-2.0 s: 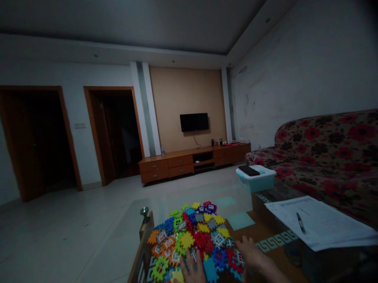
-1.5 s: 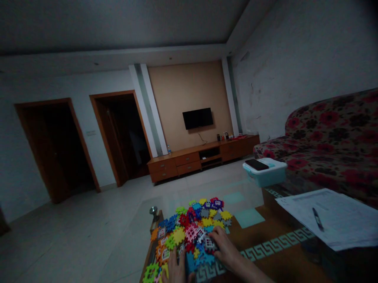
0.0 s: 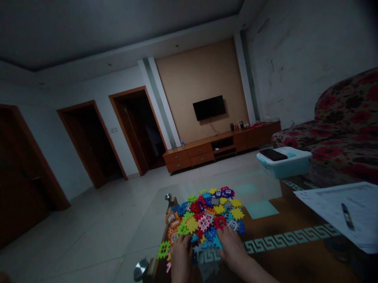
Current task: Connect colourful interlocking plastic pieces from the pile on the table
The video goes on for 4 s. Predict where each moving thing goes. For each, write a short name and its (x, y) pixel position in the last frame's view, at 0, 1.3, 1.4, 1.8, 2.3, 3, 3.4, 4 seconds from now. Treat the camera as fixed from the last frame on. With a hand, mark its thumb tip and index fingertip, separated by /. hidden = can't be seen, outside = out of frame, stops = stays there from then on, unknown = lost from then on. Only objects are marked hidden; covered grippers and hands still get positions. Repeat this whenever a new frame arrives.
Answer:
light blue plastic gear piece: hidden (183, 252) (183, 252) (185, 253) (187, 248) (191, 241) (210, 258) (225, 266)
light blue plastic gear piece: hidden hidden hidden hidden hidden (218, 250) (220, 254) (229, 258)
left hand: (188, 244)/(192, 238) (168, 267)/(175, 253) (169, 265)/(175, 250) (184, 261)/(184, 248) unknown
right hand: (223, 253)/(218, 234) outside/(219, 268) outside/(219, 269) (214, 281)/(206, 266) (199, 272)/(192, 253) (223, 245)/(217, 242) (231, 258)/(225, 256) (239, 256)/(227, 252)

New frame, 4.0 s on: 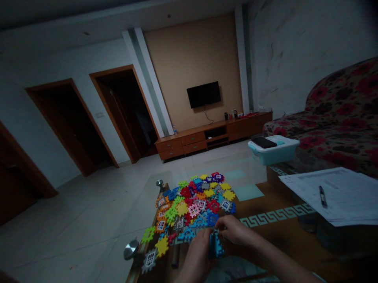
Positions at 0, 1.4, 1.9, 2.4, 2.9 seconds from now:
light blue plastic gear piece: hidden (217, 200) (218, 202) (212, 218) (213, 246)
left hand: (213, 266)/(217, 236) (215, 268)/(215, 229) (214, 271)/(214, 230) (218, 276)/(207, 225) (216, 270)/(207, 227)
right hand: (224, 235)/(214, 231) (220, 205)/(217, 199) (220, 210)/(220, 199) (219, 217)/(213, 218) (221, 263)/(208, 249)

